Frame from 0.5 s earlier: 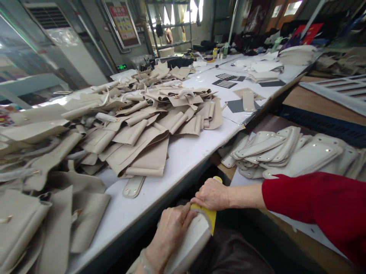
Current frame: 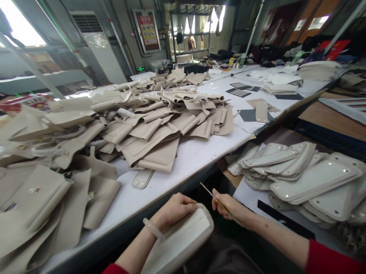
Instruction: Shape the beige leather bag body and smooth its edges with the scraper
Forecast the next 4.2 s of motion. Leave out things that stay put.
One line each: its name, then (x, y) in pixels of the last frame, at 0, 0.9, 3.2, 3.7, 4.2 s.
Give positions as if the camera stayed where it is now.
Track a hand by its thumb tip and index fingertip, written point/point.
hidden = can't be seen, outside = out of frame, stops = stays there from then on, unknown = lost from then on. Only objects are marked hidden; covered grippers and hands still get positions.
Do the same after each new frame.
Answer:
beige leather bag body: (180, 242) (176, 242) (161, 248) (165, 247) hidden
yellow plastic scraper: (214, 198) (204, 199) (117, 245) (121, 246) (127, 250)
left hand: (199, 207)/(199, 214) (192, 208)/(189, 216) (126, 258)/(132, 248) (129, 259)/(135, 251) unknown
right hand: (213, 189)/(214, 210) (194, 205)/(194, 206) outside/(115, 255) outside/(119, 254) outside/(124, 255)

